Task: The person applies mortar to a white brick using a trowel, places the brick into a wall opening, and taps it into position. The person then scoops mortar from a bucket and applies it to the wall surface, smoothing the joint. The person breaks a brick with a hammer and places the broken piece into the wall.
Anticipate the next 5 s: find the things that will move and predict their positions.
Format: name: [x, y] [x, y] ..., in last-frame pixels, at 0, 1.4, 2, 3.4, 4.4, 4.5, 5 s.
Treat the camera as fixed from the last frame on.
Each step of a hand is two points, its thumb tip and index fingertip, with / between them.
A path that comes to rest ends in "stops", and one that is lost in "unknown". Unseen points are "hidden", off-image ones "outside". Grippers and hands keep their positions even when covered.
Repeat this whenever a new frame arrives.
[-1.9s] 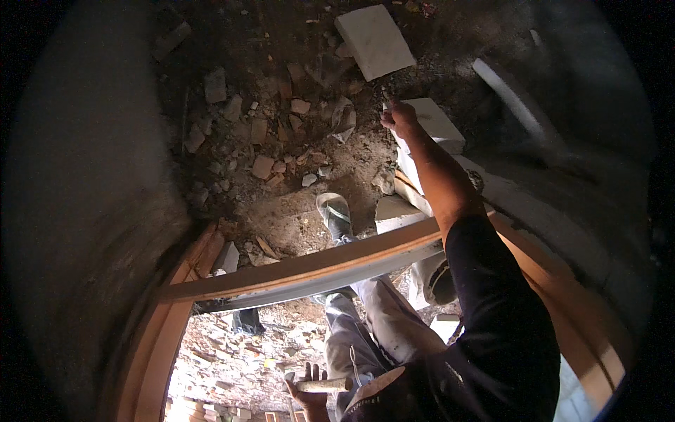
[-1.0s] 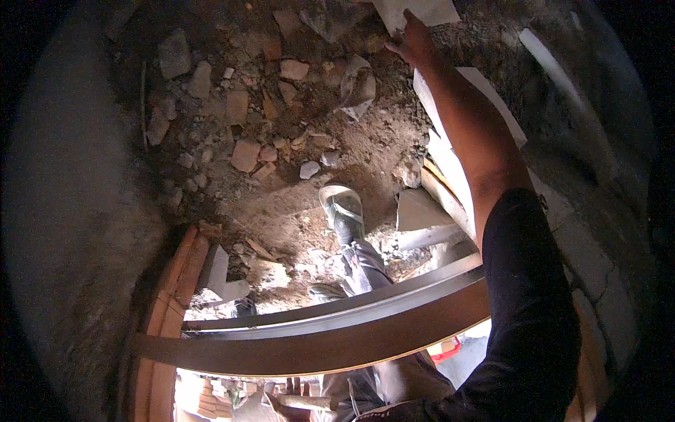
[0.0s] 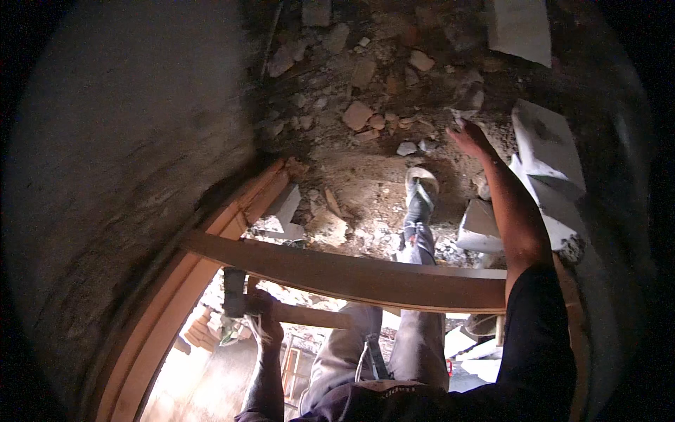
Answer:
wooden-handled hatchet hammer: [276, 310] [269, 312] [219, 328] [287, 281] [281, 269] [281, 267] [294, 220]
large white concrete block: [520, 28] [520, 28] [515, 35] [477, 78] [447, 68] [447, 78] outside
left hand: [264, 305]/[266, 293] [275, 297]/[274, 286] [272, 299]/[270, 289] [281, 284]/[283, 280] [280, 259]/[274, 248] [281, 253]/[277, 244] [282, 211]/[258, 192]
right hand: [447, 131]/[459, 118] [488, 71]/[499, 53] [483, 35]/[504, 33] [472, 110]/[489, 113] [442, 67]/[462, 36] [446, 63]/[463, 30] unknown

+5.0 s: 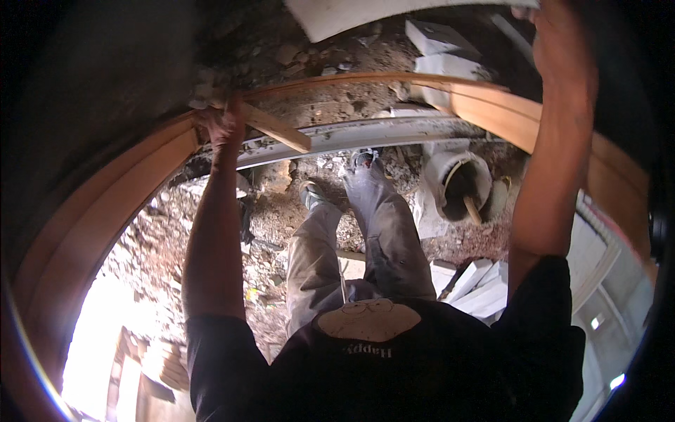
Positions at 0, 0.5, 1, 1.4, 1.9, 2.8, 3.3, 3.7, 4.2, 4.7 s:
wooden-handled hatchet hammer: [248, 115] [243, 106] [276, 275] [321, 296] [383, 277] [387, 219] [354, 168] [323, 148] [355, 139] [357, 152]
large white concrete block: [390, 11] [416, 226] [373, 200] [343, 185] [339, 179] [339, 179] [328, 163] [322, 166] [339, 150] [332, 159]
left hand: [238, 104]/[216, 94] [228, 93]/[222, 78] [262, 269]/[256, 250] [308, 294]/[307, 278] [378, 307]/[370, 306] [347, 293]/[343, 285] [317, 178]/[302, 166] [316, 185]/[326, 176] [319, 159]/[312, 143] [322, 170]/[314, 148]
right hand: outside [441, 268]/[462, 235] [383, 219]/[385, 214] [374, 201]/[385, 179] [414, 287]/[412, 277] [386, 229]/[383, 231] [352, 159]/[348, 166] [317, 156]/[317, 159] [347, 154]/[353, 144] [356, 171]/[363, 165]

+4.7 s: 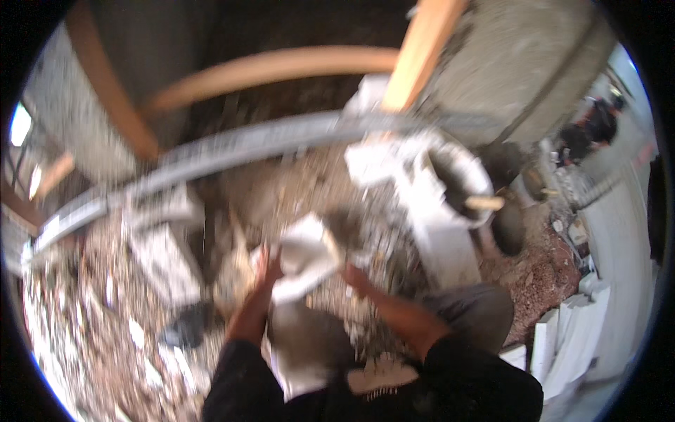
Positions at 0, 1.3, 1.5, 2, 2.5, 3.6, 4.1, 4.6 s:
wooden-handled hatchet hammer: [333, 249] [351, 294] [326, 235] [317, 220] [353, 224] [354, 250] [364, 266] [334, 267]
left hand: [295, 275]/[282, 246] [305, 286]/[284, 244] stops
right hand: [338, 273]/[346, 266] [351, 310]/[359, 303] [326, 266]/[338, 261] [321, 249]/[329, 245] [330, 258]/[339, 253] [350, 283]/[356, 276] [348, 289]/[356, 280] [342, 283]/[348, 274]

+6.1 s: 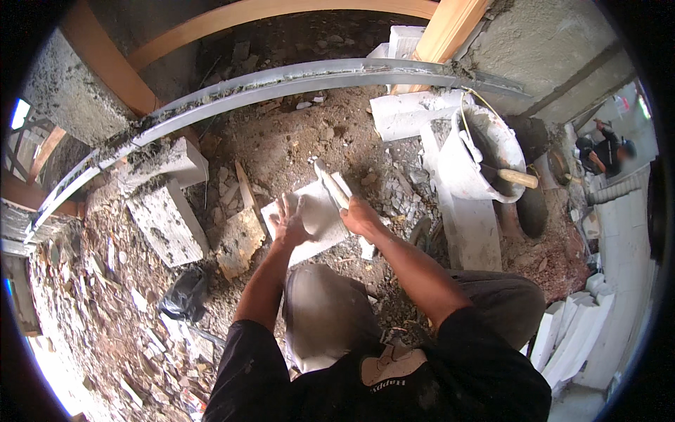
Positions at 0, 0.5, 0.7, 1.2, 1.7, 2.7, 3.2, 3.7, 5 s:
wooden-handled hatchet hammer: [334, 190] [363, 184] [343, 205] [364, 209] [360, 234] [369, 240] [372, 252] [380, 270] [351, 166]
large white concrete block: [310, 217] [310, 217] [310, 217] [310, 217] [310, 217] [314, 220] [315, 225] [328, 239] [286, 189]
right hand: [343, 210]/[354, 201] [348, 219]/[359, 214] [349, 229]/[361, 222] [358, 243]/[368, 238] [366, 265]/[377, 258] [369, 269]/[379, 264] [370, 277]/[378, 272] [376, 292]/[385, 283] [343, 210]/[349, 201]

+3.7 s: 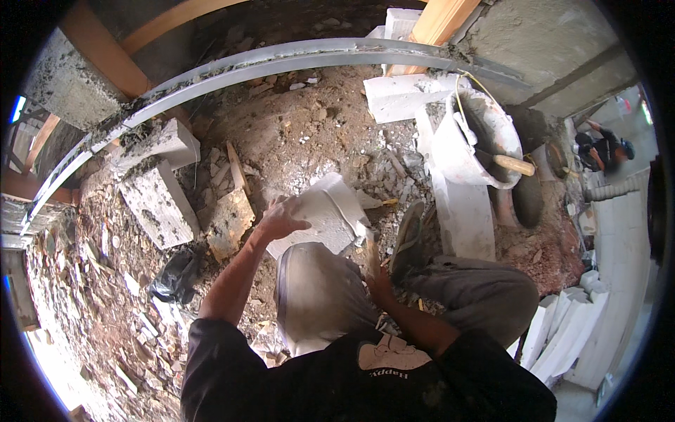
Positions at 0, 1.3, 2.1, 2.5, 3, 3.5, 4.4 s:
wooden-handled hatchet hammer: [371, 253] [340, 144] [317, 156] [314, 138] [353, 130] [323, 170] [368, 205]
large white concrete block: [316, 219] [275, 169] [270, 171] [270, 171] [270, 171] [270, 171] [241, 150]
left hand: [308, 228]/[295, 198] [275, 187]/[268, 152] [274, 186]/[266, 151] [274, 187]/[265, 151] [275, 188]/[268, 151] [276, 186]/[270, 150] [254, 155]/[246, 128]
right hand: [366, 276]/[376, 267] [331, 189]/[337, 180] [320, 191]/[331, 180] [317, 173]/[329, 170] [322, 171]/[331, 161] [328, 197]/[338, 189] [363, 225]/[369, 226]

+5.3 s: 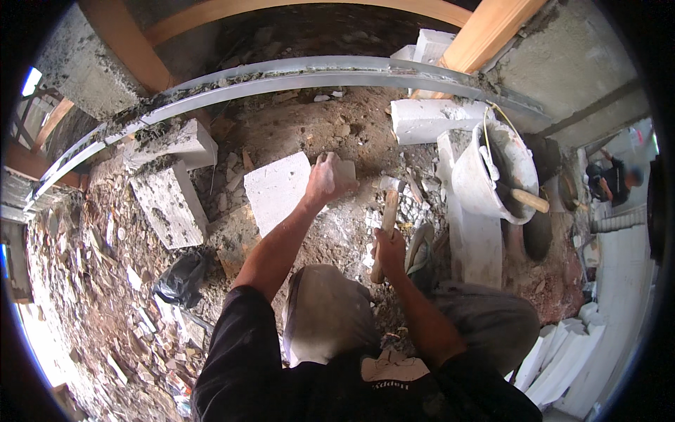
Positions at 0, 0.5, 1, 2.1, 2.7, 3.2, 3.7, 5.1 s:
wooden-handled hatchet hammer: [388, 219] [393, 230] [378, 224] [309, 248] [313, 241] [331, 255] [334, 272] [338, 275]
narrow white block piece: [341, 175] [351, 225] [338, 237] [295, 262] stops
left hand: [356, 190]/[336, 159] [324, 240]/[333, 219] [321, 243]/[312, 228] [286, 265]/[262, 247] [286, 266]/[263, 246] [285, 266]/[263, 246] [282, 266]/[263, 247] [282, 267]/[268, 251]
right hand: [377, 231]/[379, 235] [385, 242]/[390, 244] [370, 239]/[378, 241] [320, 270]/[328, 261] [315, 268]/[319, 256] [336, 277]/[346, 274] [340, 285]/[349, 281] [347, 293]/[352, 286]

